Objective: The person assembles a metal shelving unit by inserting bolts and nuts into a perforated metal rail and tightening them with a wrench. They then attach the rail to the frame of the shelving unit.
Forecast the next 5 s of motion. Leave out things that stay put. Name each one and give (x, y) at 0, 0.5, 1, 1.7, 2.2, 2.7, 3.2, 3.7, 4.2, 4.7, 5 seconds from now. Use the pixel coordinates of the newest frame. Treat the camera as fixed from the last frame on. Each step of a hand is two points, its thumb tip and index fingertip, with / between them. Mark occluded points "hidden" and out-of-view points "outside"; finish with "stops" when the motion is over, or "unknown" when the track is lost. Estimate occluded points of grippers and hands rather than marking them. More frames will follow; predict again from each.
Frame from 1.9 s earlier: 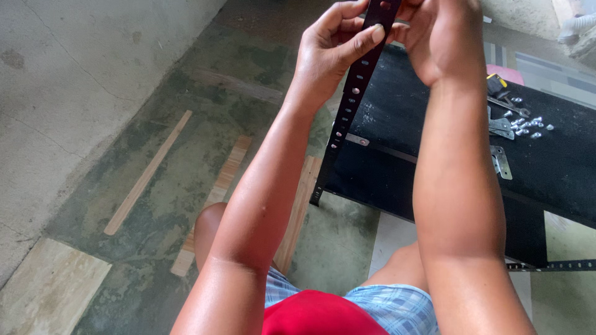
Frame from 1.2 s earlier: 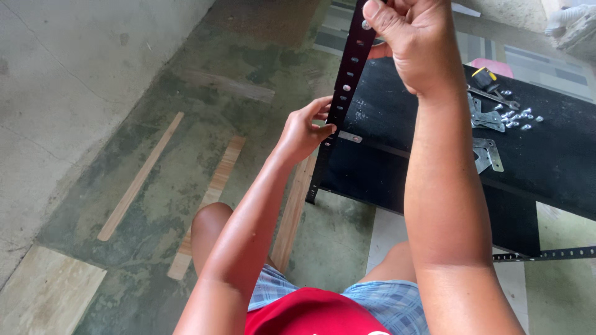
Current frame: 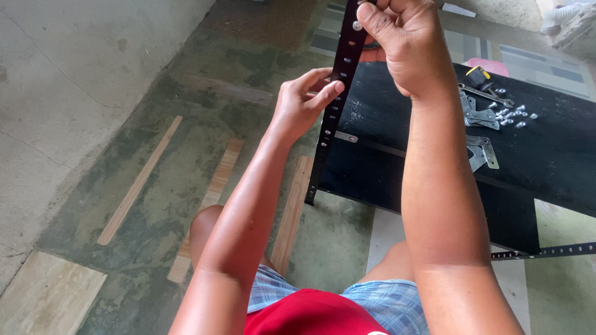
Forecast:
left hand: (340, 85)/(336, 70) (341, 63)/(337, 68) (353, 40)/(345, 53) (363, 2)/(350, 15) outside outside outside outside outside (343, 95)/(334, 50) (340, 94)/(332, 51)
right hand: (364, 8)/(362, 18) (366, 10)/(365, 22) (371, 8)/(368, 19) (361, 39)/(363, 19) (362, 43)/(363, 21) (358, 48)/(358, 29) outside outside (387, 8)/outside (349, 118)/(347, 111) (350, 117)/(348, 112)

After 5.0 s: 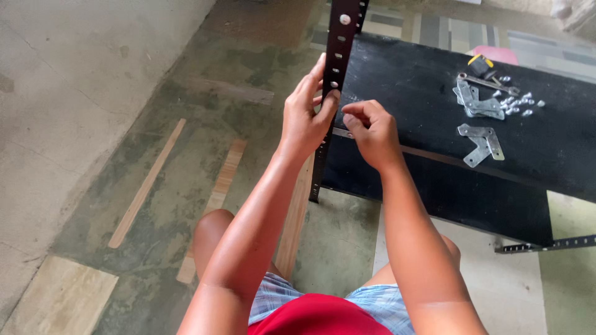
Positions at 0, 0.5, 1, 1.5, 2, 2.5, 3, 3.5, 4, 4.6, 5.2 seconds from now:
stubby black and yellow screwdriver: (481, 65) (481, 65) (489, 49) (484, 67) (491, 43) (351, 132) (311, 113) (316, 106) (321, 97) (325, 96) (326, 96)
small silver wrench: (488, 84) (488, 84) (488, 84) (486, 67) (445, 72) (403, 78) (361, 84) (349, 88) (345, 83) (347, 86) (349, 74)
left hand: (335, 93)/(324, 52) (338, 100)/(322, 57) (337, 105)/(320, 63) (336, 105)/(320, 64) (332, 107)/(325, 75) (351, 147)/(343, 125) (318, 121)/(298, 114) (313, 114)/(302, 101) (327, 93)/(312, 103) (327, 100)/(319, 91) (326, 104)/(319, 104)
right hand: (347, 116)/(345, 111) (495, 71)/(497, 55) (480, 65)/(492, 52) (485, 82)/(480, 63) (492, 61)/(488, 42) (358, 148)/(335, 98) (359, 101)/(349, 80) (344, 97)/(335, 84) (340, 88)/(337, 88) (344, 93)/(337, 85) (358, 80)/(344, 76)

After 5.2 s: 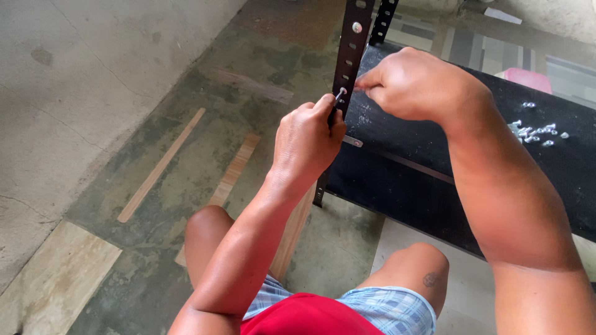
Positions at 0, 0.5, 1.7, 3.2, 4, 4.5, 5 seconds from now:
stubby black and yellow screwdriver: (333, 107) (334, 106) (327, 88) (335, 44) (350, 38) hidden hidden
small silver wrench: (359, 87) (361, 100) (377, 49) (377, 45) (394, 29) (389, 31) (388, 36)
left hand: (338, 113)/(331, 111) (340, 112)/(333, 108) (338, 86)/(334, 78) (347, 43)/outside (352, 44)/(337, 11) (366, 50)/(352, 50) (366, 56)/(355, 52)
right hand: (376, 91)/(361, 85) (364, 105)/(354, 99) (380, 62)/(369, 45) (370, 56)/(366, 33) (405, 28)/(391, 23) (405, 33)/(392, 26) (398, 38)/(389, 30)

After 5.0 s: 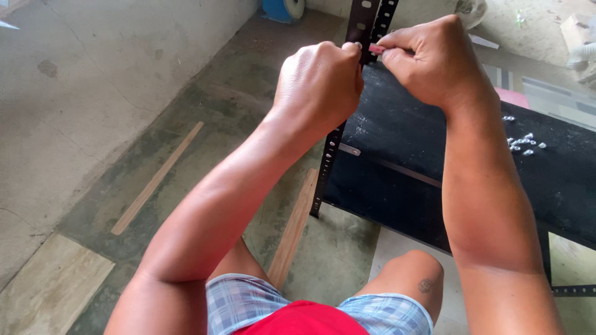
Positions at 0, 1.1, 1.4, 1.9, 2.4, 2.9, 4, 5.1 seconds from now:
small silver wrench: (379, 49) (401, 135) (403, 135) (403, 134) (412, 138) (420, 131) stops
left hand: (359, 66)/(349, 63) (398, 135)/(393, 115) (399, 141)/(396, 109) (390, 133)/(393, 124) (391, 146)/(396, 115) (332, 153)/(337, 128) outside outside
right hand: (389, 51)/(380, 44) (412, 134)/(408, 128) (413, 132)/(410, 125) (408, 136)/(409, 128) (408, 137)/(409, 128) (348, 133)/(345, 129) outside outside

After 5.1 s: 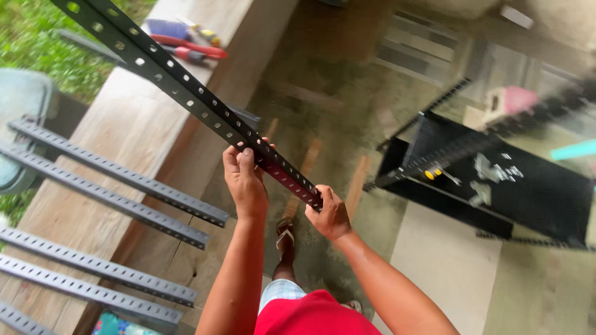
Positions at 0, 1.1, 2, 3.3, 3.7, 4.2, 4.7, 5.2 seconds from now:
long black perforated metal rail: (200, 104) outside outside outside (572, 199) (495, 160) (515, 166) outside
left hand: (246, 150)/(247, 142) outside outside (562, 309)/(541, 292) (434, 239)/(424, 230) (364, 208)/(367, 202) (366, 210)/(371, 204) (494, 250)/(494, 235)
right hand: (309, 202)/(316, 188) outside outside outside (567, 276)/(594, 262) (468, 208)/(489, 194) (486, 211)/(510, 197) outside

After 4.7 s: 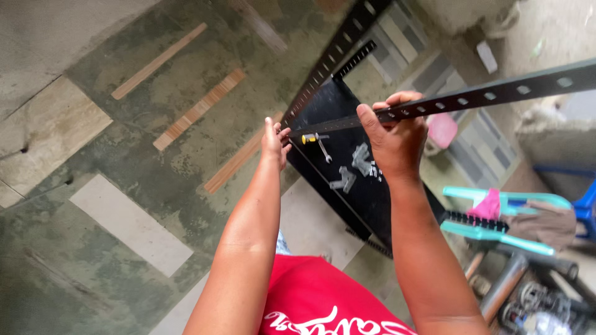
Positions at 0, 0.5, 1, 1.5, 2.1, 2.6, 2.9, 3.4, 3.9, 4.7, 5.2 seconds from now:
long black perforated metal rail: (414, 109) (525, 223) outside outside outside outside outside (515, 325) (474, 298) (442, 281) (424, 272)
left hand: (269, 119)/(280, 124) (363, 203)/(370, 192) (404, 266)/(407, 260) (413, 281)/(417, 273) (414, 284)/(417, 277) (403, 283)/(406, 274) (392, 276)/(394, 267) (375, 258)/(376, 249) (413, 265)/(420, 258) (385, 237)/(385, 235) (378, 243)/(384, 240)
right hand: (361, 107)/(389, 101) (538, 238)/(573, 242) outside outside outside outside outside (507, 314)/(521, 317) (481, 292)/(488, 292) unknown

